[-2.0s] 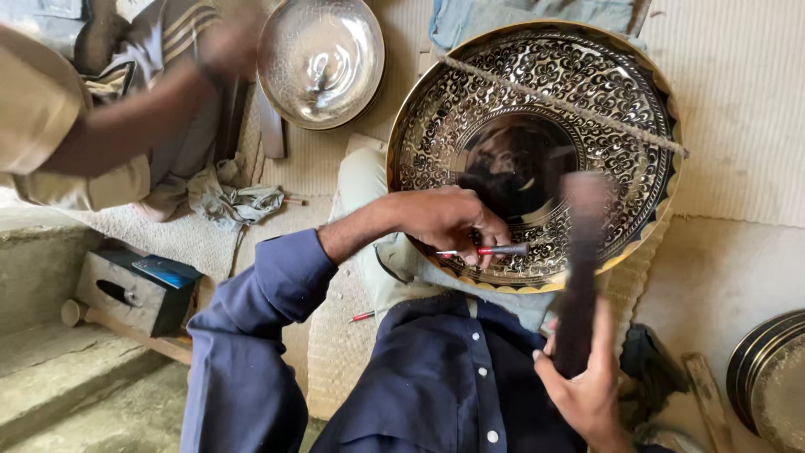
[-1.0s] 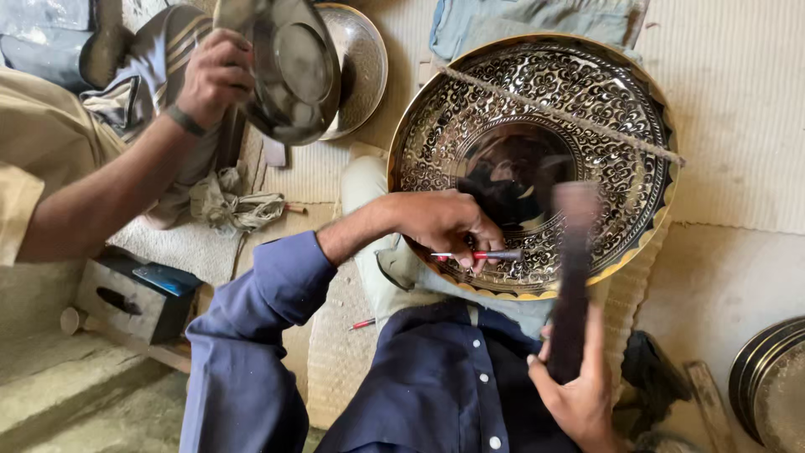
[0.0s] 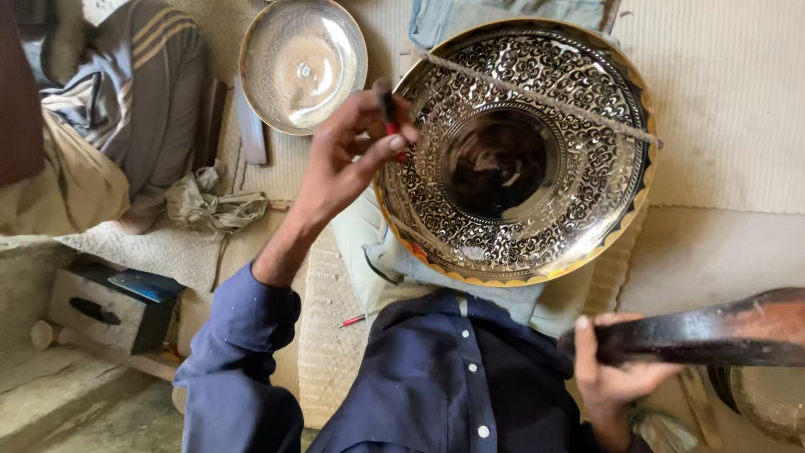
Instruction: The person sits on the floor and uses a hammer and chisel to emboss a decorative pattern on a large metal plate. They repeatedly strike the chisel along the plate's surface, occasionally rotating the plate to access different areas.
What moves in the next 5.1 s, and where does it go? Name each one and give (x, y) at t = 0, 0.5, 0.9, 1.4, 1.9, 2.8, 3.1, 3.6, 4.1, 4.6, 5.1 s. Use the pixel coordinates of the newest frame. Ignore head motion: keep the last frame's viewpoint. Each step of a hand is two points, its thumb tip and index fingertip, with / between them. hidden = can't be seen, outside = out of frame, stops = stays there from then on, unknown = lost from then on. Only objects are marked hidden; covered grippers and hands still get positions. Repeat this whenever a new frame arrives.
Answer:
small chisel with red grip and dark head: (391, 122) (325, 120) (319, 131) (375, 92) (417, 60) (384, 125) (397, 100) (384, 144) (490, 204) (539, 213) (544, 216)
dark wooden mallet stick: (692, 336) (653, 330) (585, 330) (578, 323) (578, 323) (578, 323) (578, 323) (578, 323) (577, 331) (699, 295) (771, 231)
left hand: (399, 137)/(401, 109) (340, 130)/(330, 104) (334, 141)/(317, 108) (384, 106)/(375, 78) (405, 72)/(408, 52) (382, 140)/(378, 117) (393, 111)/(396, 87) (382, 158)/(381, 135) (502, 223)/(493, 185) (549, 234)/(543, 183) (548, 234)/(546, 186)
right hand: (585, 321)/(681, 321) (610, 300)/(632, 307) (582, 331)/(588, 311) (584, 288)/(585, 281) (561, 263)/(563, 276) (622, 227)/(628, 255) (583, 251)/(586, 270) (621, 220)/(626, 243) (604, 350)/(589, 311) (657, 312)/(665, 293) (698, 284)/(792, 209)

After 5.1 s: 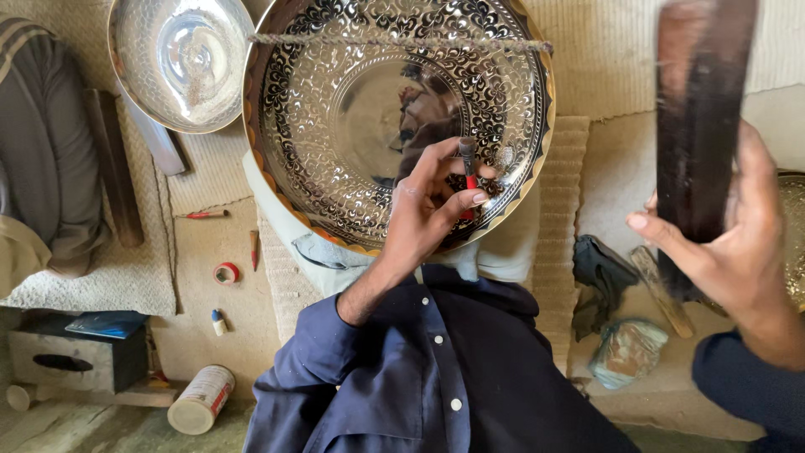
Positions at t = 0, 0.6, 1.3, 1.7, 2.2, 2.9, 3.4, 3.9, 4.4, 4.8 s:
small chisel with red grip and dark head: (469, 176) (471, 179) (471, 184) (473, 186) (472, 187) (470, 190) stops
dark wooden mallet stick: (698, 145) (602, 122) (584, 145) (574, 162) (577, 159) (577, 164) (580, 159) (593, 147) (598, 144) (582, 162)
left hand: (478, 194)/(464, 143) (481, 196)/(473, 143) (481, 198)/(474, 146) (482, 199)/(474, 154) (479, 203)/(475, 154) (476, 205)/(477, 156) (472, 206)/(476, 162) (470, 210)/(471, 168) stops
right hand: (640, 211)/(722, 110) (646, 184)/(606, 81) (652, 198)/(597, 123) (660, 212)/(592, 147) (652, 214)/(592, 134) (648, 227)/(598, 146) (631, 217)/(606, 131) (618, 216)/(608, 107) (618, 216)/(613, 105) (608, 229)/(604, 118)

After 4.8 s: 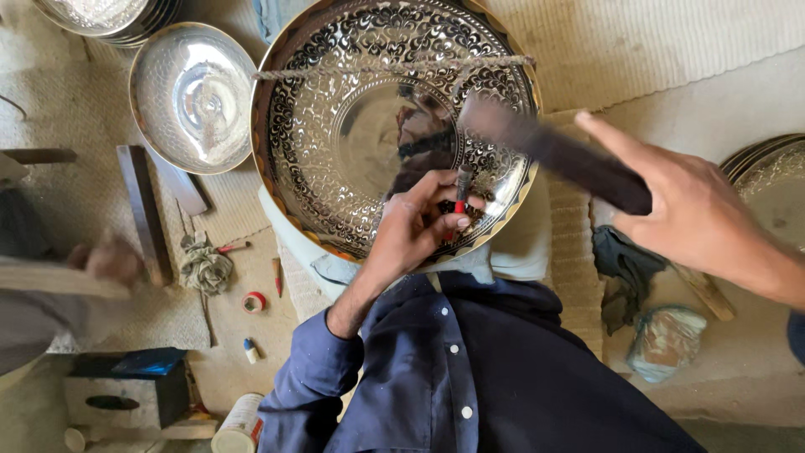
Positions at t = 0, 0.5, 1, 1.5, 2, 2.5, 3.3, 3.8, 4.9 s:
small chisel with red grip and dark head: (460, 201) (459, 201) (458, 203) (457, 202) (455, 205) (455, 201) (453, 204) (449, 211) (445, 208)
dark wooden mallet stick: (566, 157) (575, 146) (569, 147) (564, 150) (563, 151) (559, 154) (532, 184) (527, 203) (528, 192)
left hand: (464, 217)/(464, 177) (461, 219)/(461, 181) (460, 221)/(460, 183) (457, 222)/(462, 181) (453, 225)/(459, 184) (449, 222)/(461, 183) (444, 222)/(456, 187) (441, 226)/(457, 189) (430, 226)/(458, 193)
right hand: (608, 219)/(584, 109) (598, 214)/(595, 111) (598, 223)/(590, 113) (588, 219)/(585, 114) (583, 229)/(583, 120) (581, 232)/(585, 126) (578, 247)/(552, 154) (589, 268)/(549, 186) (549, 264)/(565, 169)

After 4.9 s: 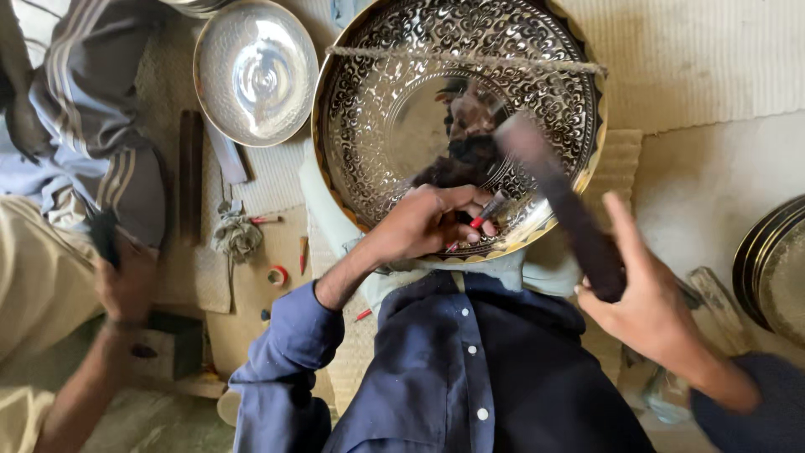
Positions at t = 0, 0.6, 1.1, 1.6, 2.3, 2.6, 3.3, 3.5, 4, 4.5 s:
small chisel with red grip and dark head: (483, 216) (476, 219) (470, 222) (464, 224) (457, 226) (459, 224) (442, 214) (379, 161) (334, 152) (269, 164)
dark wooden mallet stick: (569, 214) (601, 205) (596, 208) (582, 217) (548, 233) (569, 227) (539, 244) (669, 222) (647, 223) (662, 245)
left hand: (465, 233)/(499, 204) (464, 236)/(489, 209) (456, 238)/(483, 210) (454, 243)/(479, 214) (451, 240)/(474, 215) (445, 244)/(471, 218) (438, 226)/(458, 202) (398, 176)/(387, 146) (357, 165)/(335, 146) (295, 167)/(253, 144)
right hand: (580, 288)/(610, 196) (570, 280)/(622, 189) (569, 280)/(624, 196) (566, 288)/(607, 202) (566, 305)/(585, 215) (572, 291)/(598, 207) (563, 305)/(571, 226) (578, 273)/(636, 240) (571, 246)/(621, 226) (573, 244)/(619, 236)

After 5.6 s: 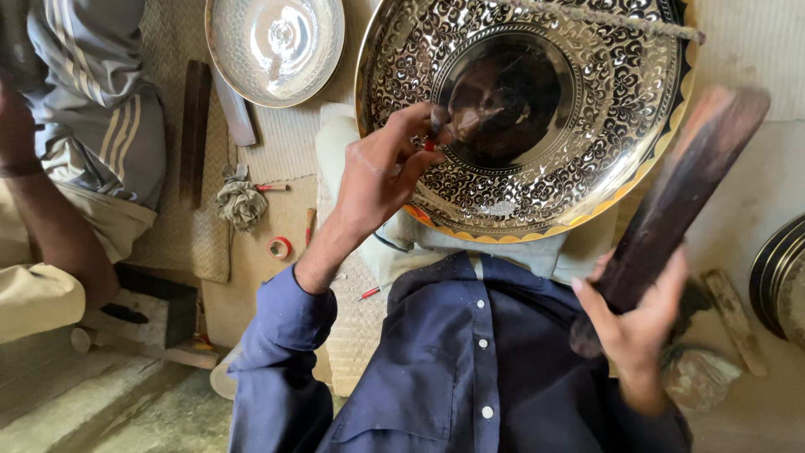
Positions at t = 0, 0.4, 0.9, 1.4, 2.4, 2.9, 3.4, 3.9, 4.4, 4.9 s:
small chisel with red grip and dark head: (433, 132) (450, 134) (454, 133) (455, 132) (455, 134) (460, 134) (459, 139) (456, 134) (463, 133) (310, 117)
dark wooden mallet stick: (667, 220) (699, 195) (615, 160) (632, 121) (588, 140) (603, 127) (606, 118) (625, 120) (608, 112) (694, 133)
left hand: (434, 156)/(430, 106) (443, 156)/(449, 111) (448, 157)/(451, 107) (451, 152)/(450, 103) (448, 154)/(457, 102) (453, 158)/(459, 104) (452, 163)/(463, 113) (447, 155)/(455, 104) (452, 158)/(466, 107) (326, 117)/(291, 85)
right hand: (577, 281)/(647, 237) (611, 268)/(687, 204) (651, 231)/(637, 175) (643, 195)/(636, 119) (650, 203)/(606, 132) (628, 206)/(628, 106) (630, 191)/(643, 101) (658, 197)/(676, 134) (643, 191)/(639, 131) (685, 204)/(757, 156)

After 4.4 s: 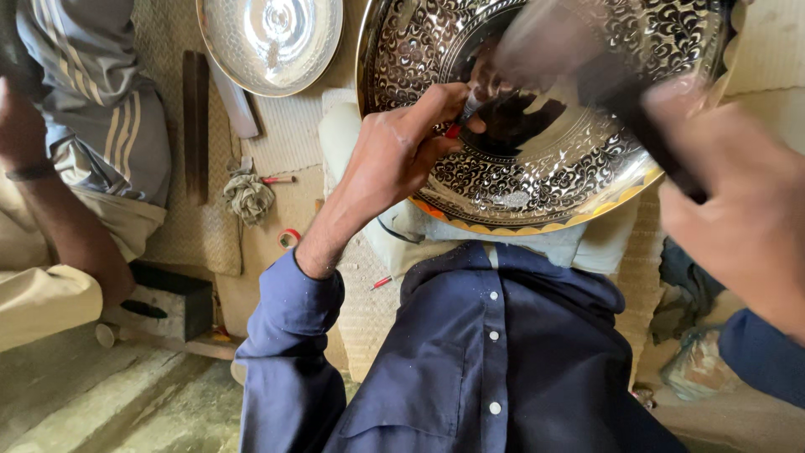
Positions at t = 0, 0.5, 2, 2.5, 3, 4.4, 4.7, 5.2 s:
large engraved black and gold metal plate: (541, 76) (541, 76) (541, 76) (541, 76) (541, 76) (541, 76) (541, 76) (506, 69)
small chisel with red grip and dark head: (462, 118) (296, 112) (323, 213) (331, 206) (322, 185) (325, 258) (314, 231) (314, 186)
dark wooden mallet stick: (616, 94) (721, 109) hidden hidden hidden (729, 350) stops
left hand: (451, 145)/(462, 90) (314, 111)/(273, 79) (87, 92)/(67, 94) (105, 96)/(83, 97) (331, 176)/(316, 173) (331, 250)/(331, 255) (299, 228)/(312, 226) (332, 173)/(337, 158)
right hand: (662, 172)/(656, 106) (709, 181)/(794, 126) (633, 170)/(662, 152) (621, 179)/(651, 163) (642, 144)/(682, 123) unknown

